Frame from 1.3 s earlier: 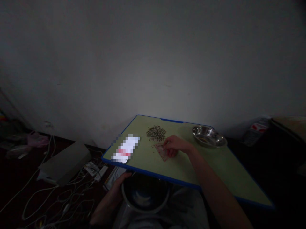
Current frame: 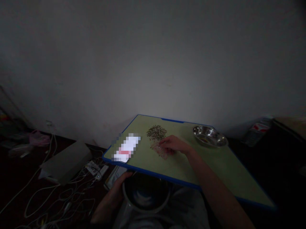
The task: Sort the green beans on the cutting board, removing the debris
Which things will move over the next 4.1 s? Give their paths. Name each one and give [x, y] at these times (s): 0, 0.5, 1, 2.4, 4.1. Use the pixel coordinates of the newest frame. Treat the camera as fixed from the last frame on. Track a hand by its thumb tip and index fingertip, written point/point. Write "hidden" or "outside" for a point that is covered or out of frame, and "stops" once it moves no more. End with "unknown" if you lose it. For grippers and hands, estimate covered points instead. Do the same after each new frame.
clear pink plastic protractor: [160, 149] [159, 150] [158, 149] [157, 147] [152, 167]
right hand: [162, 146]/[159, 146] [161, 146]/[157, 145] [160, 145]/[156, 145] [159, 143]/[156, 141] [153, 165]/[150, 164]

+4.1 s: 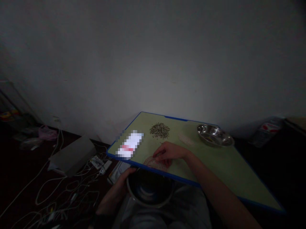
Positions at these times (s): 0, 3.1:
clear pink plastic protractor: [155, 163] [166, 143]
left hand: [133, 176]/[136, 171] [135, 168]/[140, 167]
right hand: [156, 162]/[153, 161] [167, 139]/[167, 142]

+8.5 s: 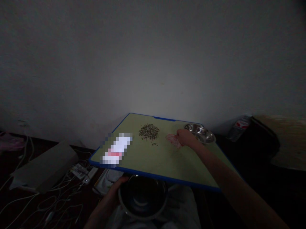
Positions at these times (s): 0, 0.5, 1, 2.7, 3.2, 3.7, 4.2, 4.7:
clear pink plastic protractor: [174, 141] [173, 138] [164, 138] [154, 140] stops
deep steel bowl with green beans: [143, 196] [143, 196] [143, 196] hidden [146, 199] [148, 200] [152, 202] [155, 204]
right hand: [176, 137]/[178, 137] [174, 132]/[176, 134] [167, 135]/[168, 138] [157, 137]/[157, 137] [158, 137]/[158, 137] [157, 138]/[157, 138] [156, 139]/[156, 140] [159, 138]/[158, 139]

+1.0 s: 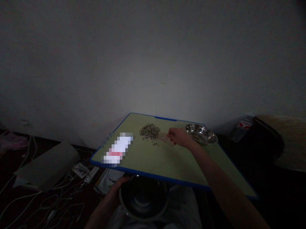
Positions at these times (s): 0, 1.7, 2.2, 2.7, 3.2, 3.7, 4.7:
clear pink plastic protractor: [165, 138] [155, 140] [156, 140] [155, 142] [154, 142] [156, 142] [164, 151]
deep steel bowl with green beans: [144, 197] hidden [147, 199] [149, 200] [153, 203] stops
right hand: [168, 135]/[169, 138] [158, 137]/[158, 137] [159, 137]/[159, 137] [158, 138]/[158, 138] [157, 139]/[157, 140] [160, 138]/[159, 139] [167, 146]/[166, 147]

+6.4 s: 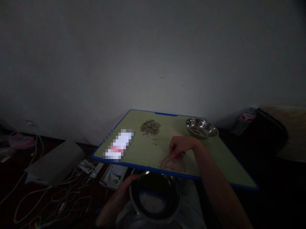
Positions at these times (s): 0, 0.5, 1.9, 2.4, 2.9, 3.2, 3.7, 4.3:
clear pink plastic protractor: [173, 164] [161, 161] [157, 135] [155, 138] [154, 139] [154, 141] [154, 139] [154, 143]
right hand: [172, 159]/[173, 159] [162, 156]/[163, 157] [161, 132]/[159, 132] [158, 134]/[157, 135] [157, 135]/[156, 135] [156, 136]/[155, 136] [158, 134]/[156, 135] [156, 136]/[154, 138]

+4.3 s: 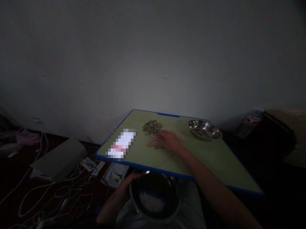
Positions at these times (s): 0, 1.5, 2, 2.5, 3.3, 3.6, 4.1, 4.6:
clear pink plastic protractor: [156, 143] [155, 155] [156, 162] [161, 144] [165, 145] [169, 143] stops
right hand: [158, 137]/[157, 138] [157, 148]/[156, 149] [157, 155]/[159, 157] [163, 138]/[164, 140] [167, 144]/[169, 146] [170, 141]/[172, 143] [172, 138]/[174, 140] [171, 138]/[174, 143]

